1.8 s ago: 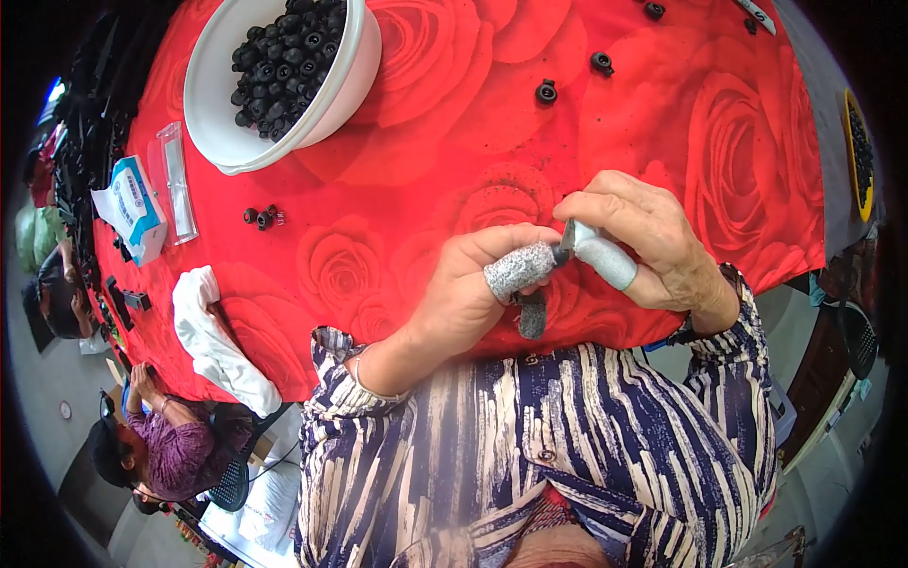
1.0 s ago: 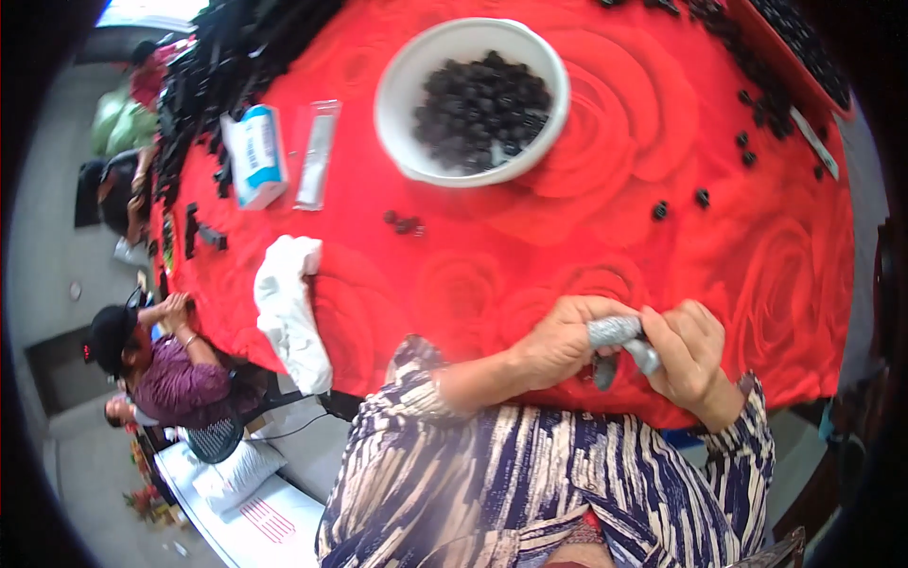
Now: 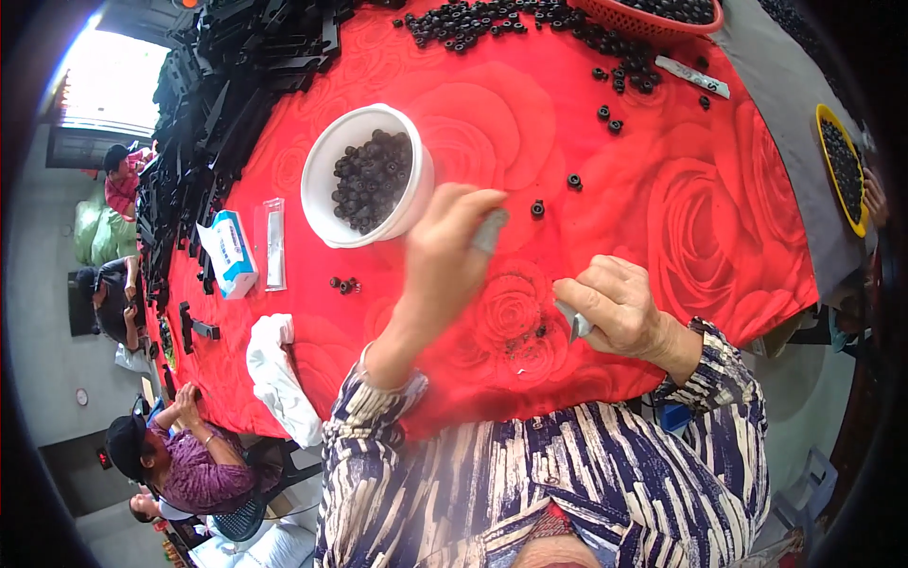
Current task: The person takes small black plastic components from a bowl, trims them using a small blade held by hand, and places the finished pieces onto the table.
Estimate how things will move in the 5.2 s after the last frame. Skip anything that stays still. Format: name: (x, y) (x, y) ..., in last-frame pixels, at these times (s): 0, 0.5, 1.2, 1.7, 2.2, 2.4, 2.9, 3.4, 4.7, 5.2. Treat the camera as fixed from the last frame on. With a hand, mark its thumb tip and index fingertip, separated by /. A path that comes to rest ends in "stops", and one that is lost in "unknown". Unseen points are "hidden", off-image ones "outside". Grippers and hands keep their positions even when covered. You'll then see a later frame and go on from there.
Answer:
small metal trimming blade: (576, 327) (574, 318) (573, 325) (583, 354) (592, 341) (567, 304) (561, 306) (561, 311) (567, 337) (580, 373)
small black plastic component: (538, 209) (542, 252) (546, 315) stops
left hand: (485, 214)/(494, 191) (535, 209)/(543, 188) (532, 318)/(543, 307) (540, 327)/(555, 319) (541, 330)/(555, 315) (542, 332)/(553, 313) (540, 332)/(553, 312) (541, 332)/(555, 314) (537, 317)/(556, 312) (537, 325)/(556, 321)
right hand: (568, 307)/(564, 287) (565, 300)/(563, 281) (555, 331)/(542, 298) (565, 339)/(541, 305) (568, 335)/(558, 306) (570, 323)/(560, 288) (575, 316)/(561, 289) (579, 321)/(558, 290) (558, 335)/(545, 296) (562, 341)/(553, 326)

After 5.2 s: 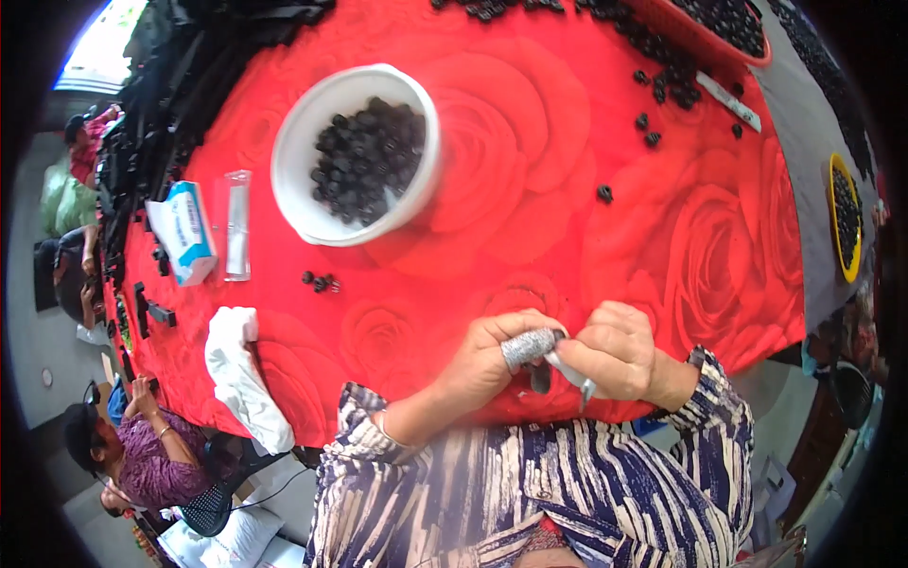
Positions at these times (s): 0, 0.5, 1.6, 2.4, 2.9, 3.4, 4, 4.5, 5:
small metal trimming blade: (586, 392) (588, 331) (604, 316) (587, 319) (593, 350) (595, 355) (570, 297) (567, 302) (583, 293)
small black plastic component: (604, 193) (604, 193) (554, 298) (555, 302) (563, 322) (560, 315) (555, 311) (557, 316) (551, 309)
left hand: (544, 337)/(562, 333) (322, 183)/(305, 149) (537, 297)/(548, 269) (538, 302)/(555, 282) (548, 322)/(564, 319) (548, 322)/(564, 310) (544, 322)/(561, 303) (545, 323)/(561, 306) (536, 314)/(556, 300)
right hand: (567, 355)/(564, 343) (573, 313)/(578, 298) (578, 309)/(587, 284) (554, 317)/(555, 289) (563, 335)/(556, 306) (564, 333)/(567, 306) (577, 311)/(572, 283) (574, 318)/(569, 290) (583, 308)/(578, 271)

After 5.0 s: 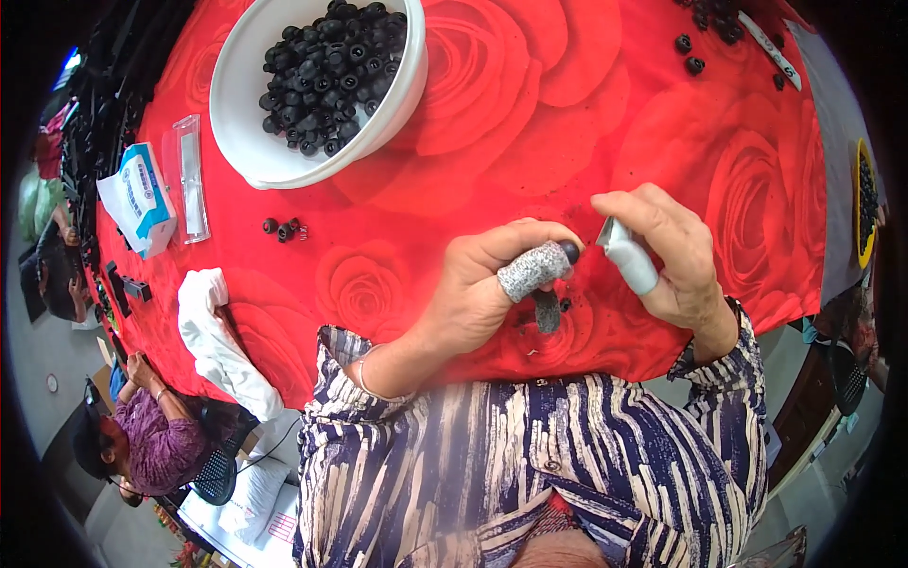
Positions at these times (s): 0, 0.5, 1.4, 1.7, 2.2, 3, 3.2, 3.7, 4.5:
small metal trimming blade: (607, 233) (589, 243) (589, 257) (586, 299) (605, 296) (661, 244) (663, 220) (645, 211) (635, 219)
small black plastic component: (569, 253) (576, 262) (578, 272) (577, 278) (583, 256) (559, 249) (417, 170) hidden hidden
left hand: (551, 259)/(572, 239) (564, 274)/(581, 251) (563, 280)/(582, 255) (555, 284)/(581, 261) (562, 265)/(585, 249) (536, 259)/(557, 238) (400, 192)/(403, 147) (431, 190)/(381, 123) (549, 283)/(559, 268)
right hand: (605, 251)/(602, 206) (593, 261)/(591, 220) (595, 264)/(590, 229) (595, 300)/(580, 254) (580, 282)/(585, 235) (608, 216)/(625, 196) (621, 190)/(636, 178) (605, 191)/(617, 177) (605, 200)/(611, 189)

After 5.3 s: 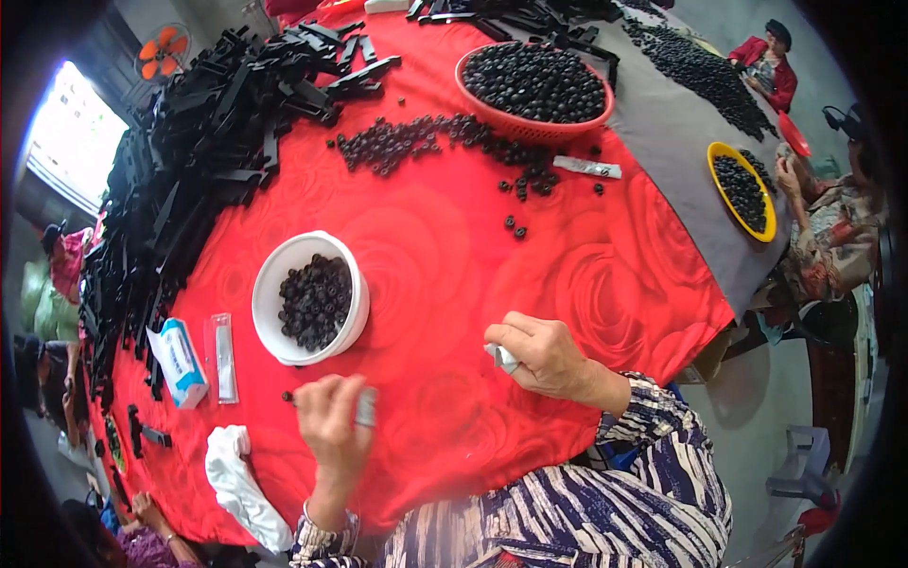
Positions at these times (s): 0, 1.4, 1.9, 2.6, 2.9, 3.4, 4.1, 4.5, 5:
small metal trimming blade: (505, 359) (483, 222) hidden hidden hidden hidden hidden hidden hidden
narrow white packet with black writing: (587, 168) (587, 168) (587, 168) (587, 168) (587, 168) (585, 162) (631, 196) (614, 188) (614, 188)
left hand: (364, 392)/(356, 380) (442, 382)/(440, 372) (434, 384)/(434, 373) (441, 383)/(440, 372) stops
right hand: (497, 343)/(496, 332) (477, 221)/(471, 205) (435, 327)/(425, 310) (581, 192)/(581, 181) (578, 192)/(577, 184) (568, 168)/(570, 158) (582, 164)/(583, 160) (539, 167)/(535, 150) (502, 175)/(484, 152)

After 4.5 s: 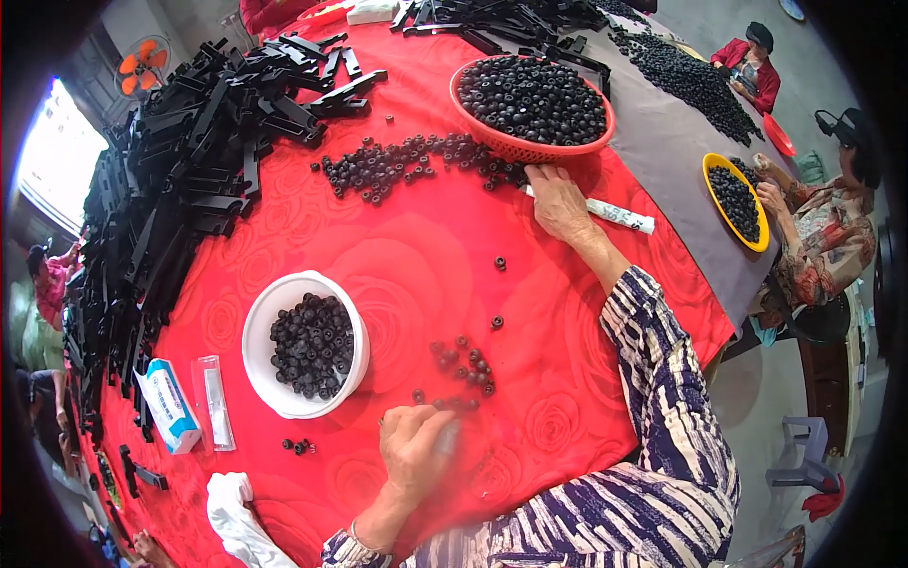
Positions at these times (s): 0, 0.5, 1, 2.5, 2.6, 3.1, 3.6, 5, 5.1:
small metal trimming blade: hidden hidden hidden (501, 325) (501, 346) (500, 372) (517, 405) (537, 463) (512, 417)
small black plastic component: hidden hidden hidden hidden hidden (425, 388) (447, 417) (482, 445) (477, 444)
bunch of black plastic components: (464, 369) (464, 369) (464, 369) (462, 349) (458, 352) (453, 369) stops
left hand: (449, 430)/(448, 417) (450, 429)/(449, 417) (448, 428)/(443, 408) (433, 416)/(414, 389) (430, 416)/(413, 389) (422, 402)/(412, 380) (426, 422)/(440, 406) (476, 458)/(486, 442) (474, 455)/(482, 437)
right hand: (535, 193)/(530, 174) (497, 202)/(477, 178) (458, 203)/(450, 181) (491, 321)/(463, 296) (494, 337)/(469, 311) (493, 353)/(470, 330) (477, 414)/(465, 392) (498, 454)/(484, 434) (497, 444)/(481, 413)

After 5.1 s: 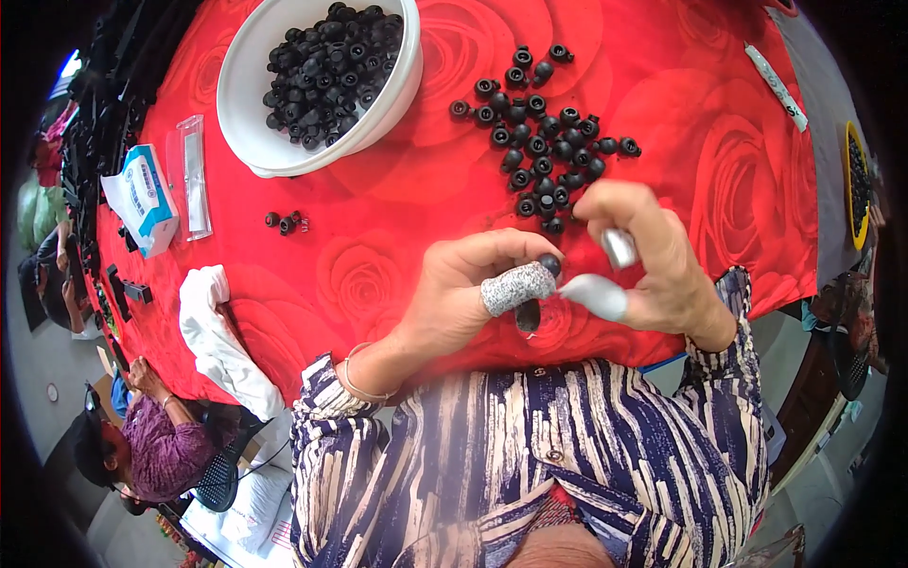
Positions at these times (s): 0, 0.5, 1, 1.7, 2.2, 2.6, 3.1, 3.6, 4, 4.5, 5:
small metal trimming blade: (619, 247) (565, 246) (561, 237) (559, 251) (564, 305) (594, 266) (607, 337) (596, 355) (640, 254) (590, 233) (596, 330)
small black plastic component: hidden hidden hidden hidden hidden hidden hidden (599, 202) (599, 202) (585, 202) (564, 275)
left hand: (542, 280)/(557, 257) (538, 270)/(551, 241) (537, 277)/(552, 242) (526, 274)/(550, 246) (519, 274)/(550, 259) (525, 267)/(550, 241) (543, 289)/(569, 275) (534, 287)/(552, 267) (297, 128)/(255, 98) (524, 249)/(526, 218) (549, 275)/(551, 255)
right hand: (579, 276)/(578, 221) (581, 261)/(572, 214) (576, 255)/(569, 217) (573, 262)/(572, 232) (574, 303)/(575, 274) (563, 290)/(564, 230) (568, 307)/(563, 272) (569, 302)/(570, 279) (612, 222)/(624, 201) (606, 218)/(601, 191) (579, 304)/(573, 273)

